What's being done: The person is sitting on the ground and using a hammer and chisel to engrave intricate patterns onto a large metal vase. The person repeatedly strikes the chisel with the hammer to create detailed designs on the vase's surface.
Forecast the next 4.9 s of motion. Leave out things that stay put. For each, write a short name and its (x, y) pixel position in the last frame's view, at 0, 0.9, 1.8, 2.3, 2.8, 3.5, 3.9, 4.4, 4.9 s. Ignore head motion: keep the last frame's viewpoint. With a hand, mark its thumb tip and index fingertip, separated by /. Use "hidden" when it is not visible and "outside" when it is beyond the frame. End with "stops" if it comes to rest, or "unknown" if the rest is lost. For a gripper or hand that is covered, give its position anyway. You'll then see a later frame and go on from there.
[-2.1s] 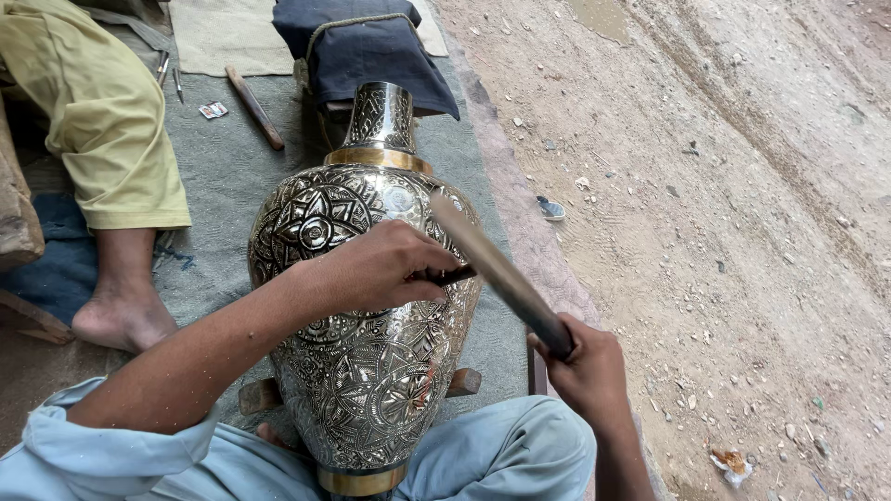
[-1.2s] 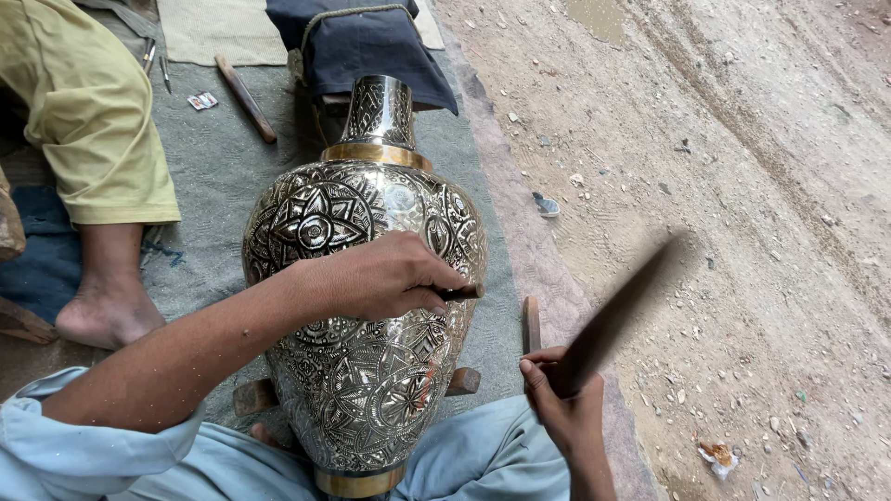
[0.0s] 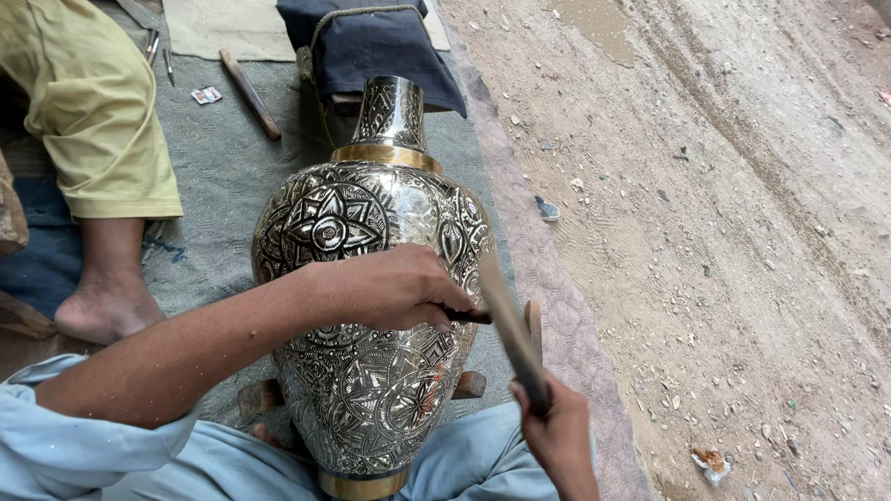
wooden mallet stick: (515, 341) (554, 363) (511, 358) (570, 389) (515, 353) (564, 388) (560, 398) (544, 345) (584, 345)
small metal chisel: (465, 315) (461, 319) (448, 324) (450, 331) (446, 335) (442, 343) (437, 349) (366, 266) (331, 235)
left hand: (446, 333)/(469, 318) (441, 337)/(465, 322) (428, 339)/(449, 324) (426, 343)/(444, 334) (419, 345)/(444, 339) (413, 342)/(460, 347) (414, 347)/(420, 345) (378, 284)/(389, 276) (356, 243)/(351, 237)
right hand: (512, 387)/(521, 372) (512, 384)/(520, 377) (512, 394)/(522, 382) (507, 389)/(512, 385) (514, 385)/(525, 365) (512, 379)/(519, 374) (521, 374)/(528, 370) (524, 385)/(541, 381) (523, 394)/(531, 391)

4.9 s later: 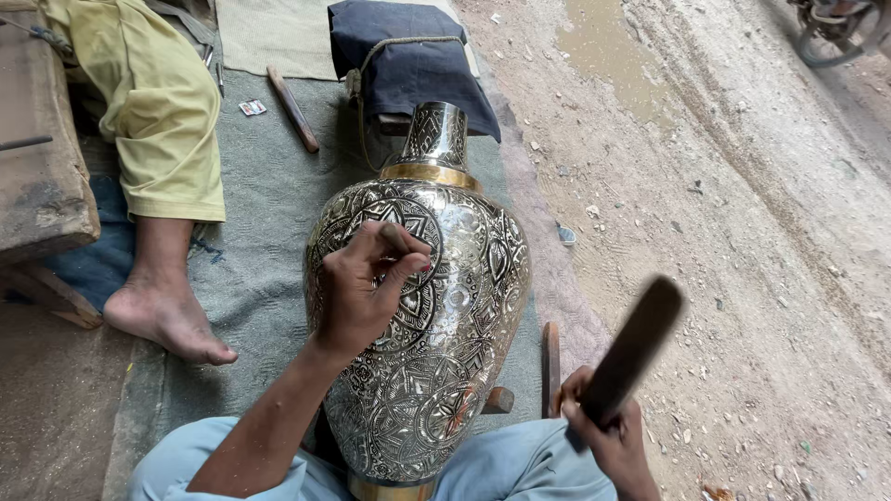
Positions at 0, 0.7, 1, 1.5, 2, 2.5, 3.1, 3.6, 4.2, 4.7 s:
wooden mallet stick: (624, 362) (535, 282) (706, 165) (507, 157) (538, 238) (585, 164) (584, 178) (540, 247) (538, 261) (612, 212)
small metal chisel: (395, 244) (426, 246) (434, 246) (429, 247) (429, 250) (427, 250) (431, 252) (435, 255) (444, 265) (449, 267)
left hand: (419, 253)/(414, 247) (444, 262)/(440, 244) (444, 261)/(448, 231) (442, 264)/(440, 252) (442, 267)/(442, 257) (444, 265)/(442, 255) (444, 270)/(445, 250) (447, 278)/(446, 259) (451, 286)/(448, 265) (455, 288)/(458, 263)
right hand: (563, 407)/(568, 405) (552, 319)/(567, 320) (592, 257)/(603, 243) (533, 240)/(530, 239) (595, 254)/(581, 256) (545, 259)/(544, 245) (544, 276)/(543, 261) (585, 272)/(568, 250) (587, 288)/(571, 272) (553, 295)/(555, 293)

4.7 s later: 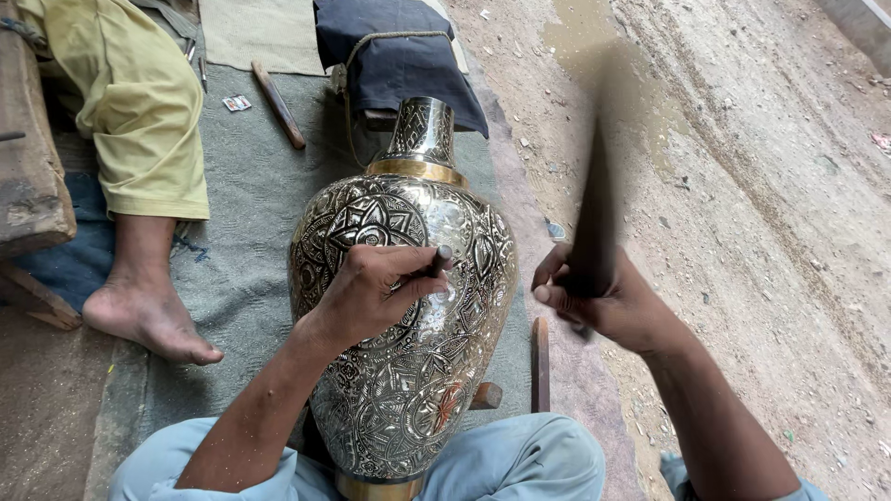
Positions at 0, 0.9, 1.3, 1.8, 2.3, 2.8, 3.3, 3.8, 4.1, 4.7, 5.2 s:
wooden mallet stick: (599, 209) (516, 265) (515, 266) (591, 243) (537, 273) (503, 289) (596, 278) (566, 309) (581, 309) (578, 334) (541, 325)
small metal chisel: (437, 263) (440, 270) (440, 274) (437, 277) (442, 281) (439, 289) (440, 287) (444, 295) (443, 298) (440, 314) (440, 316)
left hand: (443, 284)/(446, 259) (445, 293)/(448, 274) (440, 296)/(447, 272) (439, 299)/(444, 275) (442, 303)/(449, 280) (439, 308)/(448, 291) (439, 310)/(449, 286) (439, 312)/(451, 296) (439, 320)/(451, 295) (438, 334)/(458, 317) (431, 334)/(451, 316)
right hand: (541, 291)/(542, 289) (578, 310)/(567, 294) (569, 308)/(559, 288) (539, 313)/(546, 307) (539, 322)/(548, 306) (559, 342)/(545, 318) (538, 324)/(542, 314) (550, 351)/(548, 338) (534, 347)/(540, 335) (531, 360)/(536, 351) (556, 368)/(562, 353)

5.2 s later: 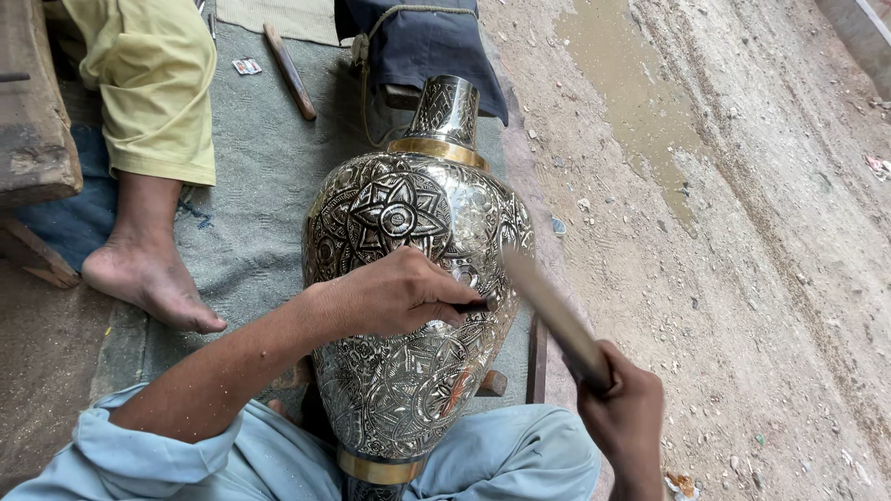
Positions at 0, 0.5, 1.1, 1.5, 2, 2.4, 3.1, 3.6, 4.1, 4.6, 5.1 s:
wooden mallet stick: (560, 321) (655, 335) (532, 350) (610, 423) (570, 315) (586, 255) (491, 227) (504, 187) (490, 226) (494, 226) (518, 222)
small metal chisel: (471, 306) (463, 307) (461, 323) (346, 230) (356, 256) (428, 225) (433, 231) (430, 231) (439, 238) (443, 237) (444, 246)
left hand: (461, 324)/(482, 307) (457, 327)/(475, 309) (451, 337)/(480, 324) (372, 238)/(375, 230) (386, 256)/(381, 251) (440, 242)/(441, 224) (443, 253)/(440, 243) (446, 255)/(441, 246) (445, 262)/(445, 247) (448, 265)/(447, 253) (446, 274)/(446, 257)
right hand: (572, 365)/(579, 351) (549, 360)/(552, 354) (563, 390)/(566, 373) (559, 427)/(570, 423) (550, 435)/(593, 372) (592, 382)/(647, 337) (552, 309)/(549, 251) (570, 315)/(582, 255) (555, 317)/(558, 261) (557, 330)/(559, 278) (579, 332)/(606, 275)

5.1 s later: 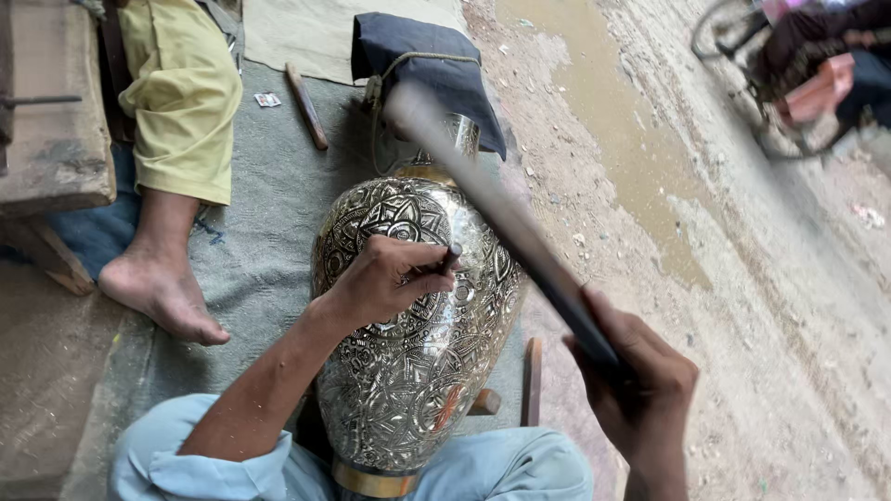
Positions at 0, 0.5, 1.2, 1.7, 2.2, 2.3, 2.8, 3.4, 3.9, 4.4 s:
wooden mallet stick: (518, 237) (499, 273) (521, 264) (513, 305) (570, 154) (520, 233) (440, 166) (478, 228) (407, 224) (469, 234)
small metal chisel: (450, 260) (449, 269) (444, 281) (369, 260) (383, 260) (378, 263) (374, 263) (377, 263) (371, 270) (372, 273)
left hand: (451, 286)/(451, 270) (452, 289)/(456, 268) (450, 298)/(457, 277) (392, 267)/(388, 262) (398, 269)/(400, 251) (398, 269)/(398, 252) (394, 271)/(390, 264) (394, 272)/(394, 261) (395, 279)/(395, 272) (393, 282)/(390, 274)
right hand: (575, 340)/(598, 285) (549, 364)/(558, 308) (553, 371)/(578, 326) (528, 352)/(540, 343) (508, 247)/(541, 252) (575, 230)/(571, 247) (480, 227)/(477, 211) (530, 229)/(526, 243) (478, 246)/(460, 240) (537, 236)/(524, 242)

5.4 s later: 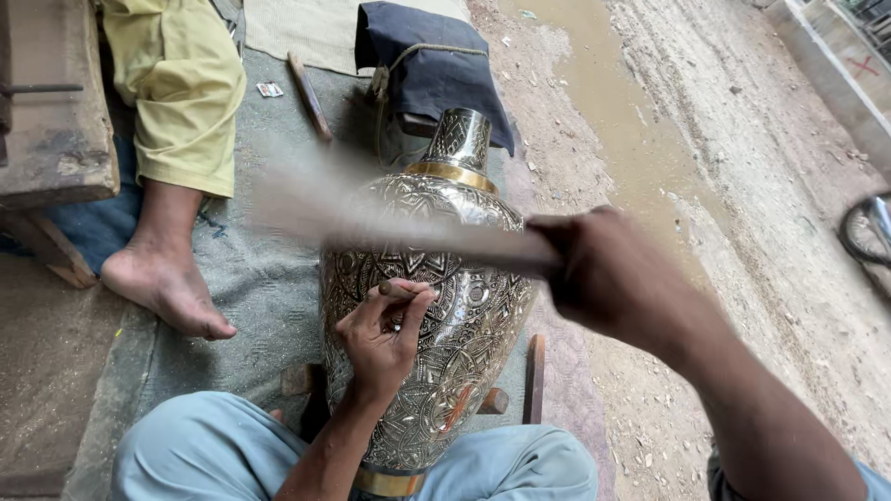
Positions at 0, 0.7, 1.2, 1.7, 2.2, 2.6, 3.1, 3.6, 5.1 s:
wooden mallet stick: (452, 237) (568, 289) (612, 126) (485, 212) (512, 212) (485, 220) (507, 227) (420, 190) (401, 240)
small metal chisel: (398, 291) (379, 259) (398, 249) (393, 252) (383, 254) (388, 260) (390, 263) (388, 261) (381, 279)
left hand: (426, 295)/(422, 288) (390, 263)/(386, 252) (412, 266)/(413, 246) (409, 262)/(408, 253) (407, 267)/(402, 259) (410, 271)/(405, 262) (408, 271)/(408, 258) (414, 273)/(409, 264) (410, 283)/(409, 278)
right hand: (544, 267)/(510, 254) (613, 293)/(605, 296) (538, 233)/(540, 229) (537, 222)/(524, 217) (555, 224)/(562, 229) (549, 224)/(548, 236) (546, 232)/(542, 238) (508, 228)/(491, 215) (501, 238)/(472, 226)

